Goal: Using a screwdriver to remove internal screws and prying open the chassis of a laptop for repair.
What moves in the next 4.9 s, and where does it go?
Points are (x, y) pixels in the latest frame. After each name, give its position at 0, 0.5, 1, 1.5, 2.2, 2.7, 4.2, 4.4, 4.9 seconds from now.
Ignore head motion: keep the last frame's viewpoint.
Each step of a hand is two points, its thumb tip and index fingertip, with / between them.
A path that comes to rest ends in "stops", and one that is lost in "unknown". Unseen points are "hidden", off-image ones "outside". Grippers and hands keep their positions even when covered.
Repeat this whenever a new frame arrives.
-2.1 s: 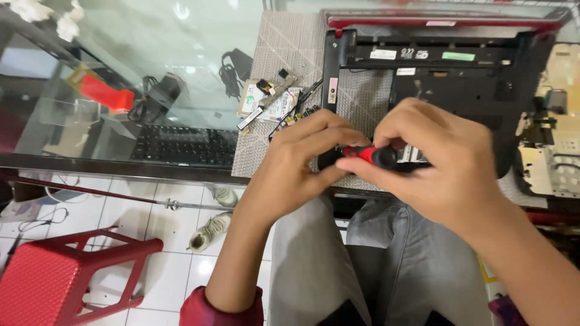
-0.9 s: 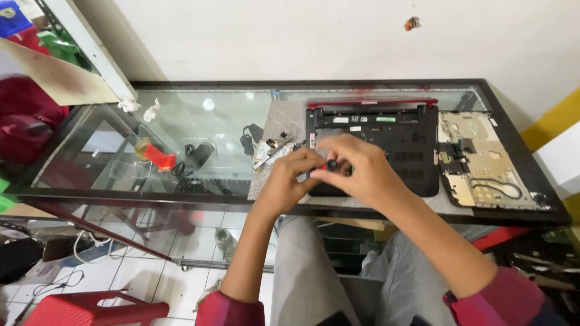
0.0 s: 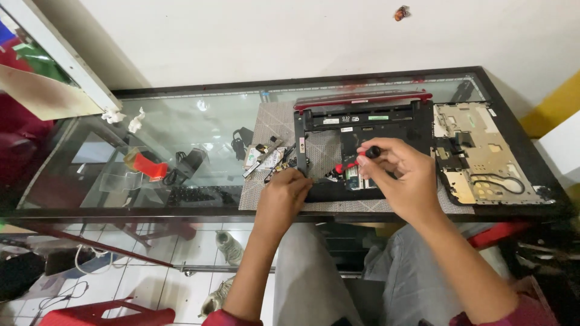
red and black screwdriver: (352, 163) (401, 158) (454, 138) (563, 119) (537, 145) (536, 162) (459, 171) (460, 172) (481, 171)
red laptop with exposed motherboard: (364, 147) (365, 145) (363, 145) (363, 105) (324, 46) (364, 93) (308, 131) (310, 133) (369, 132)
left hand: (307, 186)/(312, 183) (318, 195)/(315, 187) (363, 200)/(339, 172) (354, 141)/(326, 132) (285, 99)/(280, 102) (341, 155)/(348, 163) (284, 179)/(277, 182) (296, 179)/(289, 174) (367, 178)/(350, 194)
right hand: (362, 161)/(362, 146) (418, 154)/(423, 145) (483, 129)/(488, 128) outside outside outside (496, 168)/(496, 164) (502, 169)/(501, 166) (520, 167)/(521, 163)

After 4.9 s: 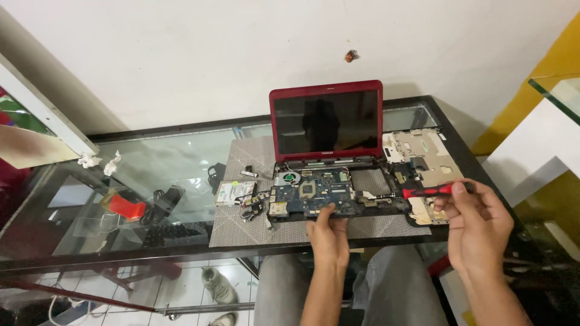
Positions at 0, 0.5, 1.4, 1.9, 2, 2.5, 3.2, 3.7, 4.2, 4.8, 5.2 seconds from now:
red and black screwdriver: (424, 192) (380, 190) (377, 192) (374, 184) (372, 183) (371, 192) (371, 191) (376, 190) (345, 185) (333, 183) (333, 183)
thin black pry tool: (264, 193) (264, 193) (262, 184) (261, 180) (259, 179) (238, 139) (233, 142) stops
silver metal bracket strip: (236, 204) (236, 204) hidden hidden hidden hidden (249, 212) (240, 209) (240, 184) stops
left hand: (330, 205)/(316, 221) (322, 253)/(329, 239) (257, 194)/(268, 178) (247, 192)/(259, 181) (242, 191)/(251, 180) (230, 176)/(247, 162) (261, 186)/(266, 184) (237, 190)/(248, 183) (297, 204)/(309, 195) (292, 199)/(297, 191) (291, 200)/(297, 192)
right hand: (455, 186)/(455, 183) (400, 185)/(402, 180) (396, 186)/(396, 182) (396, 176)/(394, 170) (394, 174)/(393, 168) (393, 182)/(392, 179) (394, 184)/(392, 179) (397, 183)/(397, 178) (357, 182)/(353, 163) (345, 177)/(341, 159) (349, 177)/(344, 163)

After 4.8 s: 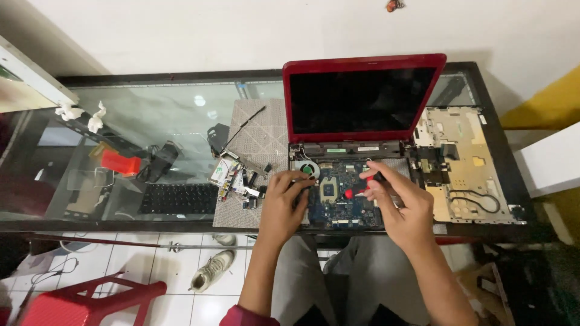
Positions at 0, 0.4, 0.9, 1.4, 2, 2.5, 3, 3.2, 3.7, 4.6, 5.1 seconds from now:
red and black screwdriver: (360, 188) (359, 187) (380, 159) (359, 143) (355, 131) (353, 136) (346, 136) (353, 133) (356, 131) (351, 133) (349, 135)
left hand: (307, 191)/(315, 183) (306, 190)/(314, 183) (307, 186)/(306, 168) (312, 190)/(312, 174) (355, 152)/(353, 130) (351, 150)/(348, 120) (349, 146)/(344, 113) (355, 151)/(349, 119) (359, 148)/(353, 120) (354, 141)/(352, 134) (353, 148)/(354, 132)
right hand: (375, 183)/(373, 163) (378, 183)/(375, 166) (397, 156)/(398, 140) (375, 136)/(371, 119) (350, 133)/(354, 121) (355, 131)/(351, 122) (351, 134)/(342, 123) (348, 137)/(357, 129) (352, 134)/(357, 124) (356, 134)/(347, 117) (344, 140)/(355, 125)

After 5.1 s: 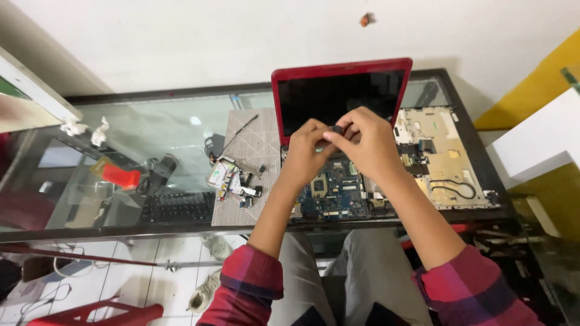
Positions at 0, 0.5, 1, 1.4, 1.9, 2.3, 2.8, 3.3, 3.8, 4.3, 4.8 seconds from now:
red and black screwdriver: (333, 133) (345, 132) (338, 126) (339, 128) (347, 133) (345, 132) (341, 132) (336, 133) (339, 131) (336, 130) (331, 130)
right hand: (330, 138)/(338, 123) (337, 131)/(346, 119) (333, 133)/(337, 119) (338, 131)/(348, 122) (338, 134)/(353, 133) (347, 132)/(333, 122) (342, 135)/(329, 112) (336, 138)/(323, 115) (337, 127)/(336, 116) (337, 129)/(324, 111) (330, 133)/(336, 119)

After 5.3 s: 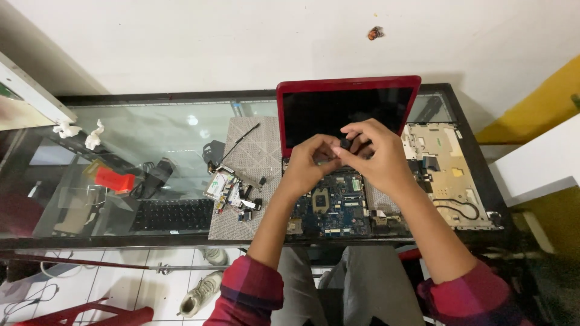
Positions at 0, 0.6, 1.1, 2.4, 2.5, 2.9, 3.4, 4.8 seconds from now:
red and black screwdriver: (343, 147) (339, 145) (338, 146) (360, 148) (375, 145) (385, 151) (382, 154) (367, 148)
left hand: (345, 163)/(341, 145) (344, 163)/(337, 148) (345, 168)/(338, 151) (339, 173)/(341, 166) (334, 177)/(338, 174) (331, 173)/(332, 172) (330, 175)/(331, 176) (354, 153)/(361, 142)
right hand: (340, 151)/(343, 131) (340, 152)/(350, 137) (341, 151)/(349, 141) (362, 143)/(365, 133) (382, 140)/(384, 131) (395, 143)/(396, 138) (391, 149)/(390, 143) (372, 148)/(368, 139)

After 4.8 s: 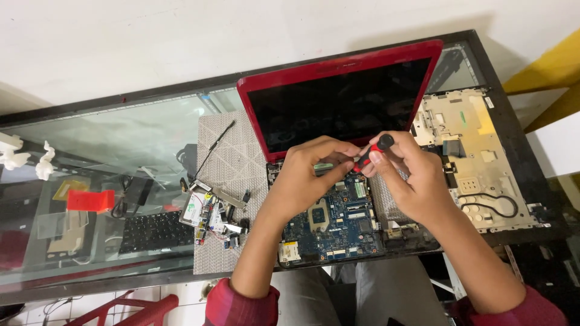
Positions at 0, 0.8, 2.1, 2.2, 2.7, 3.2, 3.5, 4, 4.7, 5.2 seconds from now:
red and black screwdriver: (367, 158) (352, 142) (356, 156) (354, 156) (354, 156) (353, 156) (356, 149) (355, 166) (346, 166) (354, 165)
left hand: (350, 165)/(358, 150) (349, 172)/(349, 138) (360, 178)/(353, 164) (363, 179)/(357, 167) (359, 172)/(355, 159) (358, 178)/(355, 166) (363, 173)/(350, 162) (359, 181)/(359, 162) (359, 179)/(351, 179) (363, 182)/(360, 177)
right hand: (374, 156)/(368, 145) (340, 149)/(361, 144) (355, 160)/(344, 149) (362, 159)/(343, 147) (351, 150)/(343, 132) (363, 161)/(338, 149) (351, 150)/(344, 132) (354, 170)/(335, 159) (346, 173)/(327, 162) (351, 172)/(334, 160)

